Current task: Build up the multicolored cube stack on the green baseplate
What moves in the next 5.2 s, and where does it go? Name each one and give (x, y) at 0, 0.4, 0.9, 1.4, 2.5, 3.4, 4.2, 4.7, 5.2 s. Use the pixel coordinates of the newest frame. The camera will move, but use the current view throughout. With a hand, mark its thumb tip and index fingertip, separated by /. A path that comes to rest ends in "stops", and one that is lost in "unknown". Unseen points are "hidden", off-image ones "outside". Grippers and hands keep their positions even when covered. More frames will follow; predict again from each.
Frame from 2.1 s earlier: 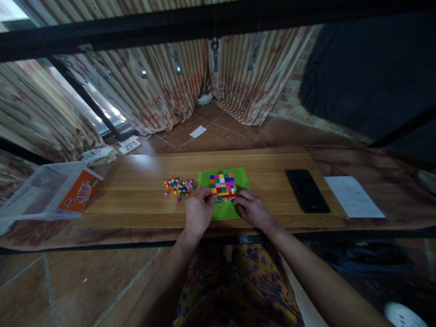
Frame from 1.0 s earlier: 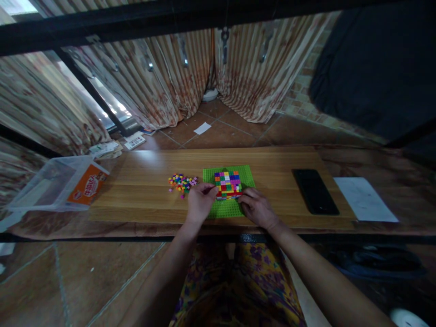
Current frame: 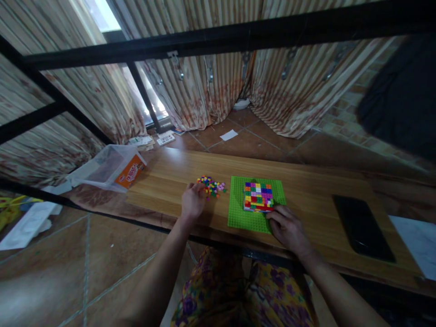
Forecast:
small orange brick: hidden hidden hidden hidden (220, 194) (220, 194) hidden hidden (253, 205)
left hand: (201, 192)/(205, 189) (208, 192)/(211, 192) (248, 203)/(253, 204) (251, 202)/(255, 202) (249, 203)/(247, 195) (249, 200)/(245, 196) (201, 202)/(202, 198) (208, 193)/(211, 193) (209, 193)/(210, 194)
right hand: (271, 218)/(266, 220) (272, 217)/(266, 220) (272, 216)/(266, 219) (272, 216)/(266, 219) (258, 208)/(248, 201) (260, 210)/(248, 203) (223, 203)/(216, 201) (219, 200)/(214, 200) (261, 210)/(253, 206)

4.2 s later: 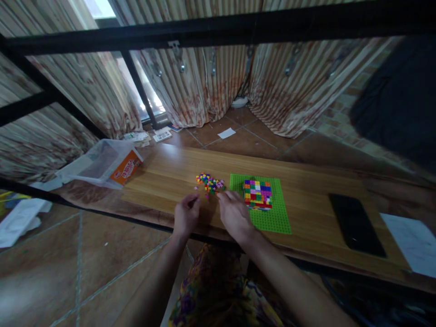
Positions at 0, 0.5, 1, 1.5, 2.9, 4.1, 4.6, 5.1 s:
left hand: (199, 199)/(200, 196) (207, 191)/(210, 190) (208, 191)/(209, 192) (215, 194)/(218, 193) (248, 218)/(252, 208) (245, 220)/(250, 204) (244, 218)/(249, 203) (242, 217)/(250, 201)
right hand: (222, 201)/(215, 199) (218, 198)/(213, 198) (261, 207)/(252, 204) (252, 203)/(247, 203) (253, 206)/(249, 206) (253, 201)/(251, 198) (252, 200)/(254, 190) (254, 202)/(255, 191)

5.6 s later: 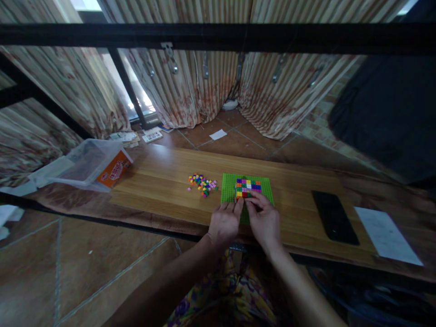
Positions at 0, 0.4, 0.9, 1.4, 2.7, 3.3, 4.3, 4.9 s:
left hand: (237, 214)/(242, 199) (205, 203)/(207, 194) (202, 196)/(204, 194) (221, 202)/(224, 202) (242, 197)/(238, 197) (241, 197)/(236, 199) (232, 168)/(236, 170) (242, 170)/(244, 173)
right hand: (249, 201)/(248, 192) (260, 206)/(258, 200) (259, 213)/(256, 208) (257, 213)/(252, 208) (250, 206)/(240, 195) (256, 212)/(246, 195) (266, 166)/(257, 169) (252, 171)/(245, 176)

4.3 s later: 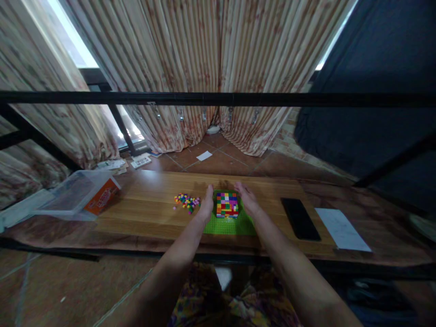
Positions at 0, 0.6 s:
left hand: (210, 185)/(216, 187) (219, 187)/(223, 189)
right hand: (238, 181)/(233, 185) (229, 187)/(224, 191)

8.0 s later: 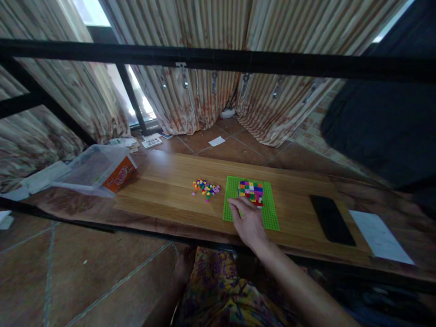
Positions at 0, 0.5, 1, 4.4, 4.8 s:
left hand: (196, 250)/(200, 248) (193, 249)/(198, 245) (191, 246)/(195, 243) (193, 246)/(196, 239) (193, 251)/(198, 248)
right hand: (232, 204)/(225, 202) (208, 197)/(204, 201) (214, 200)/(208, 202) (212, 195)/(207, 196) (213, 194)/(211, 193)

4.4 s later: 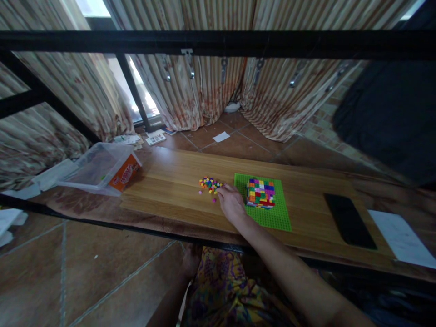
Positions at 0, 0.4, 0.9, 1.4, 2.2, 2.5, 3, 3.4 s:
small dark green brick: hidden hidden hidden hidden (257, 224) (258, 222) (258, 198) (257, 199)
left hand: (200, 245)/(202, 238) (200, 250)/(205, 246) unknown
right hand: (219, 194)/(214, 195) (220, 193)/(218, 192) (212, 192)/(215, 189) (216, 191)/(215, 191) (258, 229)/(255, 227) (262, 226)/(258, 227) (261, 199)/(256, 199) (260, 200)/(255, 205)

